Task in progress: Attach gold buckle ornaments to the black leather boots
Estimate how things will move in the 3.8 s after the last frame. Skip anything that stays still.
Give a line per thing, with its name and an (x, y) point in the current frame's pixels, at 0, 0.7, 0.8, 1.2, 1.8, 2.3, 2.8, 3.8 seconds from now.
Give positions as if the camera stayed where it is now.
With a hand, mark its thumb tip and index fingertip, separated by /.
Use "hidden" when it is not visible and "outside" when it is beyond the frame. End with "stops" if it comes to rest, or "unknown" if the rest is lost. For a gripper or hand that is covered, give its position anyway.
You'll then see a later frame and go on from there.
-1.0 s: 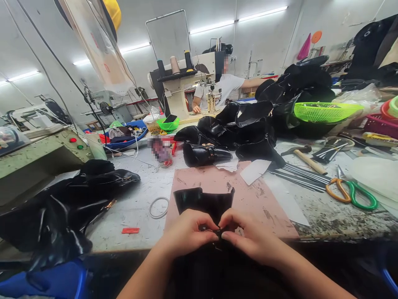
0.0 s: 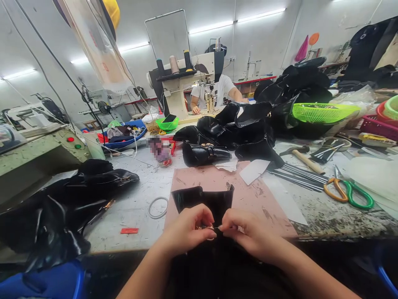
black leather boot upper with gold buckle: (204, 228) (200, 233) (201, 236) (203, 235) (206, 238) (203, 238) stops
left hand: (214, 235)/(213, 226) (209, 217)/(209, 214) (211, 220)/(211, 218) (212, 216)/(212, 213) (214, 229)/(216, 231) (213, 228)/(212, 226) (213, 234)/(212, 234) (213, 240)/(216, 224)
right hand: (226, 231)/(223, 236) (225, 237)/(218, 243) (225, 234)/(214, 235) (226, 233)/(219, 236) (220, 224)/(221, 233) (218, 233)/(217, 227) (215, 226)/(215, 228) (219, 230)/(216, 230)

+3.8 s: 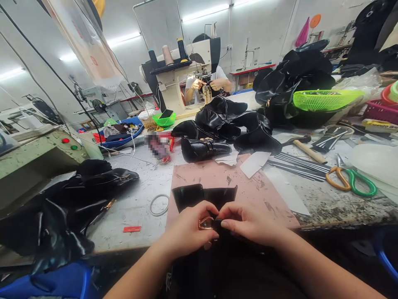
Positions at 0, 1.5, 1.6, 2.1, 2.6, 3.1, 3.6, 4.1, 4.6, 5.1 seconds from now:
black leather boot upper with gold buckle: (204, 233) (202, 231) (203, 232) (204, 233) (203, 234) (210, 228) (195, 204) (204, 197) (197, 185) (197, 183)
left hand: (214, 236)/(217, 220) (217, 237)/(215, 228) (215, 232)/(215, 229) (215, 229)/(211, 230) (213, 238)/(214, 226) (185, 261)/(187, 228) (216, 252)/(196, 222) (207, 236)/(215, 224) (155, 216)/(157, 209) (203, 201)/(210, 191)
right hand: (221, 226)/(217, 226) (220, 217)/(220, 226) (219, 216)/(220, 227) (219, 222)/(208, 220) (217, 224)/(213, 216) (247, 220)/(237, 210) (217, 214)/(209, 188) (227, 206)/(216, 188) (231, 193)/(212, 179) (225, 194)/(207, 181)

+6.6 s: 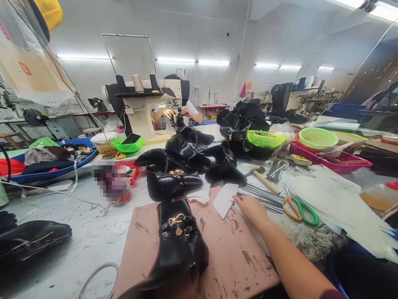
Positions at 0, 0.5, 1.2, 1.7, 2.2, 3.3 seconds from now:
black leather boot upper with gold buckle: (177, 249) (180, 252) (180, 254) (182, 247) (183, 240) (183, 241)
white heel stiffener sheet: (225, 199) (230, 216) (232, 277) outside (197, 260) (199, 257)
right hand: (234, 197)/(237, 205) (233, 225)/(239, 229) (243, 266)/(224, 250) (219, 298)/outside (207, 258)/(197, 241) (205, 252)/(199, 241)

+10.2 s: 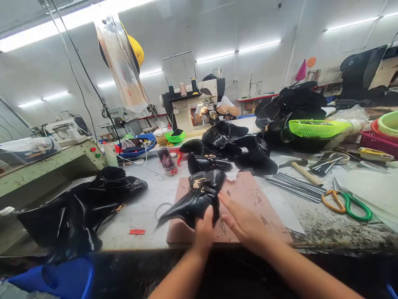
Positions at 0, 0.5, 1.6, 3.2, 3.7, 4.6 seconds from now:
black leather boot upper with gold buckle: (198, 201) (203, 191) (196, 190) (201, 195) (215, 198) (213, 195)
white heel stiffener sheet: hidden hidden hidden (197, 196) (203, 206) (205, 200)
left hand: (210, 205)/(214, 203) (199, 199)/(209, 189) (206, 198)/(209, 188) (219, 226)/(218, 209) (226, 211)/(233, 202) (221, 215)/(226, 202)
right hand: (224, 213)/(217, 194) (215, 218)/(225, 182) (224, 202)/(214, 183) (227, 199)/(211, 196) (228, 192)/(222, 196) (275, 179)/(271, 179)

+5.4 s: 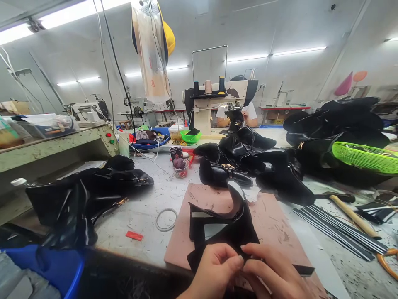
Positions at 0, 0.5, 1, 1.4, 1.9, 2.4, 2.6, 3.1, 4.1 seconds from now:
white heel stiffener sheet: (215, 230) (215, 230) (215, 230) (213, 230) (215, 232) (216, 232) (216, 232) (217, 235) (223, 235)
black adhesive tape strip: (243, 258) (241, 277) (193, 241) (206, 244) (206, 245) (208, 246) (207, 247) (212, 253) (230, 255)
left hand: (246, 255)/(236, 268) (224, 256)/(210, 263) (175, 242)/(174, 238) (202, 244)/(203, 235) (199, 255)/(206, 239) (207, 254)/(209, 240) (207, 254)/(208, 241) (212, 263)/(211, 263) (230, 272)/(231, 271)

